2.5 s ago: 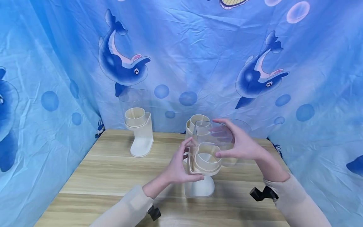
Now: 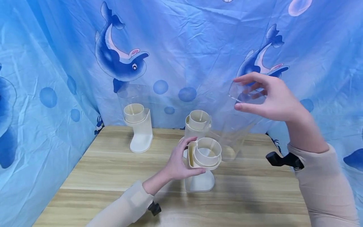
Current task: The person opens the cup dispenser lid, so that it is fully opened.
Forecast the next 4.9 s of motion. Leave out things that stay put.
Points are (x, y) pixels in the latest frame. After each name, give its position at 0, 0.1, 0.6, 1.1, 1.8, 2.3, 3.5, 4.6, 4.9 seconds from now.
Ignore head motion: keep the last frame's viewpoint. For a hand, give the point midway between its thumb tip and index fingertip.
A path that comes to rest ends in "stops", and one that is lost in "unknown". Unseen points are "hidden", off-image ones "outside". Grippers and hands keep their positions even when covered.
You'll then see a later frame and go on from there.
cream cup dispenser base: (203, 165) (203, 165) (203, 166) (200, 167) (196, 168) (194, 168) (192, 170) stops
clear plastic dispenser cover: (243, 112) (247, 113) (262, 120) (272, 117) (275, 118) (272, 121) (265, 133) (255, 145) (254, 147)
left hand: (198, 154) (200, 153) (204, 151) (205, 150) (202, 149) (201, 148) (198, 150) stops
right hand: (232, 94) (238, 94) (258, 100) (271, 96) (280, 96) (279, 99) (270, 115) (257, 129) (255, 132)

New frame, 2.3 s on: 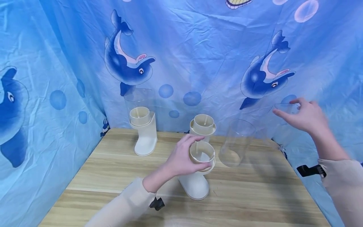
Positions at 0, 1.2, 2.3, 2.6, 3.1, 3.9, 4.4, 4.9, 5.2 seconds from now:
cream cup dispenser base: (198, 172) (196, 174) (195, 174) (195, 174) (195, 173) (185, 164) (178, 159) (175, 152) (173, 149)
clear plastic dispenser cover: (277, 126) (270, 139) (261, 151) stops
left hand: (205, 152) (202, 154) (201, 154) (201, 155) (199, 154) (188, 144) (181, 138) (178, 131) (176, 128)
right hand: (285, 105) (275, 120) (262, 134) (261, 137) stops

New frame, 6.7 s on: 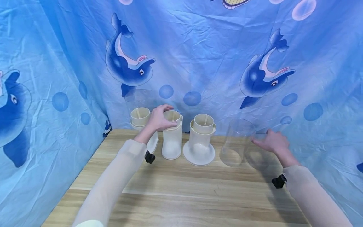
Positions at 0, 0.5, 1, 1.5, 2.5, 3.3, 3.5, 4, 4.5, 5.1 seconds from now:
cream cup dispenser base: (141, 125) (141, 125) (141, 125) (141, 125) (148, 131) (144, 129) (145, 131) (166, 150) (191, 161) (205, 172)
clear plastic dispenser cover: (140, 105) (140, 105) (140, 105) (140, 105) (139, 106) (137, 104) (135, 103) (156, 115) (191, 129) (206, 142)
left hand: (172, 116) (172, 113) (172, 112) (144, 97) (125, 108) (124, 106) (122, 105) (142, 121) (174, 138) (191, 148)
right hand: (259, 135) (259, 134) (266, 118) (232, 92) (140, 104) (136, 106) (134, 105) (160, 121) (199, 137) (215, 151)

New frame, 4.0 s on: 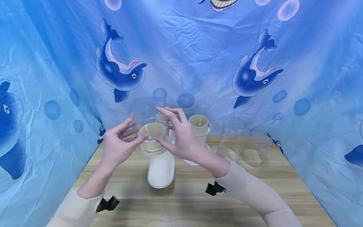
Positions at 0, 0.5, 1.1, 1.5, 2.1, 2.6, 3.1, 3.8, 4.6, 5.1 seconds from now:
cream cup dispenser base: (158, 156) (183, 166) (197, 175) (196, 175) (198, 173) (199, 173) (198, 172) (197, 170) (197, 166) (198, 166)
clear plastic dispenser cover: (149, 120) (185, 131) (201, 144) (200, 145) (201, 144) (203, 144) (203, 143) (202, 142) stops
left hand: (135, 126) (168, 141) (186, 150) (186, 152) (184, 143) stops
right hand: (154, 125) (193, 140) (210, 152) (209, 154) (208, 150) (212, 148) (213, 146) (216, 143) stops

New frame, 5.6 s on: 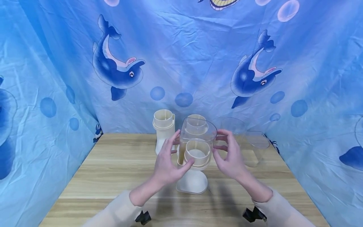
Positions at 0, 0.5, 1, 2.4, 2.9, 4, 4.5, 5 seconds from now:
right hand: (213, 142) (212, 142) (217, 132) (184, 136) (184, 134) (195, 143) stops

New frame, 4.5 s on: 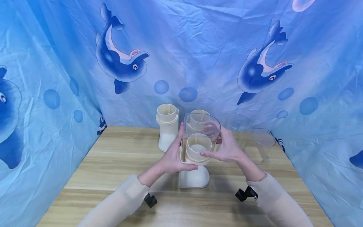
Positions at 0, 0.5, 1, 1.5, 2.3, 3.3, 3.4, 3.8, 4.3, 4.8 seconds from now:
cream cup dispenser base: (196, 161) (196, 161) (196, 162) (195, 162) (197, 162) (196, 164) (196, 164) (197, 163) (197, 165) (190, 167)
clear plastic dispenser cover: (201, 135) (201, 135) (201, 135) (202, 135) (203, 135) (201, 133) (202, 133) (217, 121) (270, 115) (285, 120)
left hand: (185, 146) (185, 145) (185, 146) (185, 146) (186, 146) (188, 146) (188, 145) (190, 146) (200, 148) (192, 148)
right hand: (199, 139) (199, 139) (200, 138) (200, 139) (202, 139) (189, 129) (190, 128) (209, 109) (265, 95) (289, 99)

